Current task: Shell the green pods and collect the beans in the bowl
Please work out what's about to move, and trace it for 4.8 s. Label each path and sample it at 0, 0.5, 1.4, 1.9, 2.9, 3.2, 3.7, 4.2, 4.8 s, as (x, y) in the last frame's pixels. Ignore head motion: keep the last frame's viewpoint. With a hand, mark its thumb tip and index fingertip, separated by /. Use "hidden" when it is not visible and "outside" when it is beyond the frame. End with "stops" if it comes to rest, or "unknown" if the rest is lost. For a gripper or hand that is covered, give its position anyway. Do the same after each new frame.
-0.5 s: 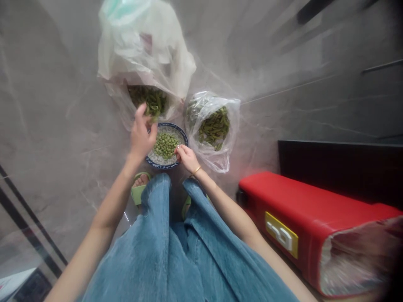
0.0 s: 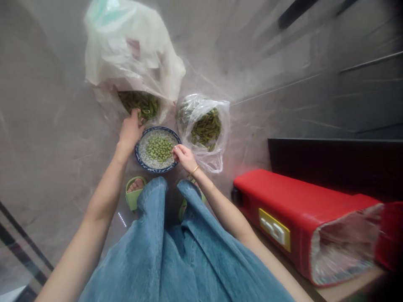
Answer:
green bean pod: hidden hidden hidden hidden (197, 133) (172, 156) (162, 155) (168, 159) (173, 151)
left hand: (144, 126)/(142, 112) (144, 124)/(136, 107) (145, 139)/(143, 122) (195, 149)/(199, 148) (177, 141)/(181, 129) (169, 159)/(174, 148) (159, 159)/(160, 145) (165, 159)/(165, 147) (151, 150)/(158, 139)
right hand: (173, 145)/(173, 153) (203, 133)/(201, 127) (181, 138)/(175, 134) (212, 114)/(211, 108) (199, 131)/(197, 134) (170, 150)/(174, 161) (163, 147)/(169, 162) (168, 142)/(171, 152) (171, 135)/(180, 157)

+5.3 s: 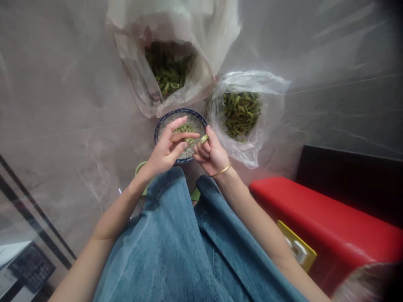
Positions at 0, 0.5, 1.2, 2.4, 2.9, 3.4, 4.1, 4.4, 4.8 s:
green bean pod: (204, 139) (197, 142) (194, 141) (191, 144) (190, 142) (190, 137) (187, 138) (187, 137) (188, 133)
left hand: (187, 142)/(187, 118) (179, 102)/(177, 77) (192, 138)/(198, 123) (192, 139)/(192, 122) (193, 145)/(200, 133) (187, 133)/(186, 116) (183, 132)/(183, 118) (184, 133)/(184, 115) (188, 134)/(183, 109)
right hand: (209, 119)/(208, 149) (202, 124)/(202, 151) (195, 121)/(204, 147) (193, 132)/(199, 154) (188, 131)/(193, 150) (192, 129)/(191, 144) (188, 136)/(192, 145) (187, 138)/(187, 144) (188, 138)/(183, 136)

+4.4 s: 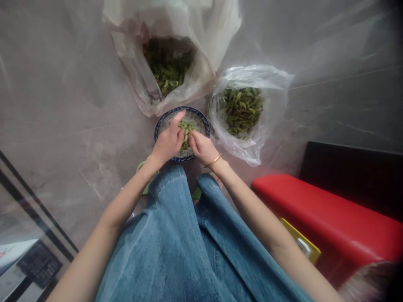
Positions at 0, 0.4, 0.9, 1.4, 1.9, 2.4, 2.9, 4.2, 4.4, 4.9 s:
green bean pod: hidden hidden hidden (234, 97) (213, 134) (195, 147) (198, 145) (191, 143) stops
left hand: (184, 131)/(184, 113) (188, 132)/(182, 107) (181, 100)/(163, 72) (192, 101)/(193, 74) (210, 138)/(222, 118) (193, 151)/(202, 136) (197, 147)/(199, 139) (190, 142)/(192, 129) (187, 140)/(190, 126) (186, 138)/(189, 125)
right hand: (187, 137)/(187, 143) (188, 136)/(183, 134) (213, 119)/(210, 115) (233, 98)/(235, 100) (218, 133)/(215, 138) (192, 141)/(203, 153) (203, 141)/(199, 152) (195, 139)/(192, 150) (191, 141)/(190, 145) (188, 141)/(187, 144)

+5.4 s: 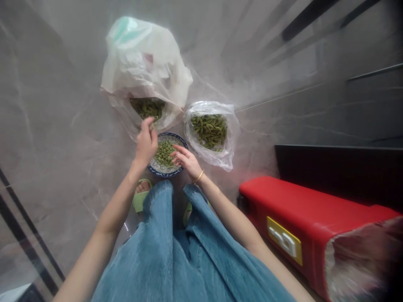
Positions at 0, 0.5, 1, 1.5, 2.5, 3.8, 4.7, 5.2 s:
green bean pod: hidden (196, 123) (203, 126) (184, 157) (175, 158) (179, 153) (176, 160) (177, 158)
left hand: (158, 131)/(154, 119) (172, 142)/(172, 130) (177, 145)/(178, 133) (179, 158)/(187, 149) (176, 161)/(175, 150) (177, 157)/(182, 143) (175, 161)/(180, 148) (178, 165)/(184, 149)
right hand: (176, 154)/(173, 147) (197, 126)/(197, 121) (204, 123)/(202, 124) (183, 147)/(186, 161) (177, 158)/(180, 168) (181, 147)/(185, 161) (178, 157)/(178, 169) (178, 157)/(176, 168)

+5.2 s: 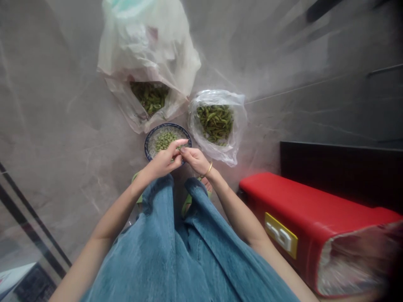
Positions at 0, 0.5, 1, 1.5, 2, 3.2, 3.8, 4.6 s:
green bean pod: hidden hidden hidden hidden hidden (201, 125) (185, 145) (183, 156)
left hand: (180, 157)/(187, 141) (176, 151)/(185, 143) (178, 153)/(185, 145) (175, 151)/(181, 140) (176, 152)/(183, 140) (178, 136)/(182, 123) (184, 151)/(188, 137) (182, 154)/(188, 148)
right hand: (182, 149)/(178, 161) (181, 150)/(182, 161) (180, 154)/(180, 158) (179, 151)/(180, 158) (180, 153)/(180, 157) (203, 126)/(203, 126) (185, 141)/(190, 154) (184, 146)/(175, 153)

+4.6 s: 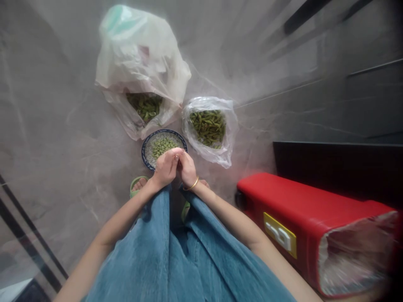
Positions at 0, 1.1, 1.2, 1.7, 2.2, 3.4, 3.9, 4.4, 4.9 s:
green bean pod: (178, 159) (168, 158) (169, 160) (166, 157) (167, 156) hidden hidden hidden hidden
green bean pod: hidden hidden hidden hidden hidden (201, 119) (189, 136) (182, 152) (178, 153)
left hand: (177, 158)/(182, 152) (166, 157)/(167, 152) (167, 161)/(168, 157) (161, 153)/(161, 147) (164, 157)/(166, 148) (154, 122)/(154, 110) (180, 147)/(182, 132) (178, 155)/(183, 145) (176, 156)/(178, 146)
right hand: (178, 150)/(171, 157) (168, 153)/(169, 164) (167, 153)/(169, 164) (167, 156)/(168, 161) (166, 158)/(167, 156) (202, 120)/(202, 119) (192, 133)/(190, 142) (183, 142)/(183, 157) (181, 150)/(177, 159)

